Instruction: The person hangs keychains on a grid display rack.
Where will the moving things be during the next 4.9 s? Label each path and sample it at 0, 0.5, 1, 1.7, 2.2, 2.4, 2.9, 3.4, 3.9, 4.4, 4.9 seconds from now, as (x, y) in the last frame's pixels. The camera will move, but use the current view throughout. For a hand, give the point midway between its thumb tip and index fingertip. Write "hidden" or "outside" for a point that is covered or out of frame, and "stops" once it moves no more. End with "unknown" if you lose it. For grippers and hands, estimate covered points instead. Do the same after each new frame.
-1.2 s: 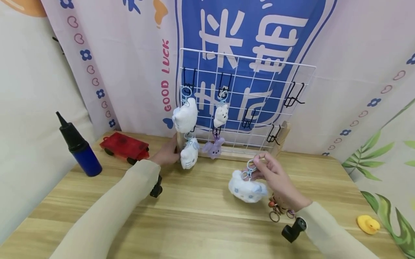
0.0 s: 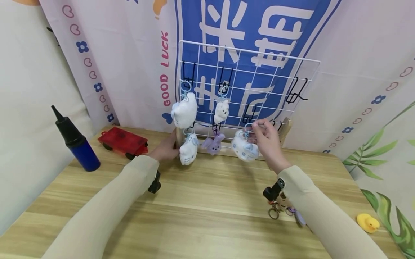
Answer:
right hand: (247, 126) (250, 127) (256, 138) (263, 201) (267, 215) (266, 210) (264, 212) (261, 212) (262, 212) (262, 216) (269, 191)

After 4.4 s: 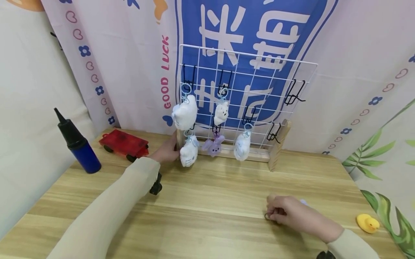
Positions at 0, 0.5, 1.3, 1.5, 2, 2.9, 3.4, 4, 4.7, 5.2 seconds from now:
brown plush animal keychain: (273, 201) (280, 205) (275, 178) (276, 168) (271, 159) (269, 153) stops
purple plush bunny keychain: (304, 203) (304, 203) (304, 203) (304, 203) (304, 203) (304, 203) (304, 203) (313, 224) (311, 234) (307, 231)
right hand: (262, 217) (268, 192) (277, 159) (278, 149) (275, 143) (279, 164) (286, 198) (282, 207) stops

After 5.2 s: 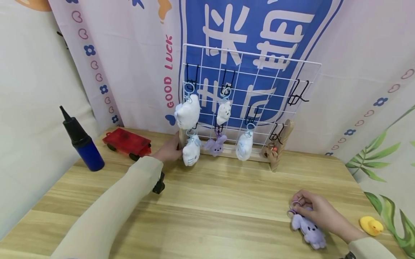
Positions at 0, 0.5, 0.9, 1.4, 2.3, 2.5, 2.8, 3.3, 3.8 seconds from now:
purple plush bunny keychain: (309, 232) (303, 225) (293, 212) (286, 181) (299, 125) (297, 126) (294, 127) (292, 126) (289, 121)
right hand: (286, 206) (287, 198) (286, 185) (288, 161) (309, 103) (306, 104) (303, 106) (301, 109) (302, 123)

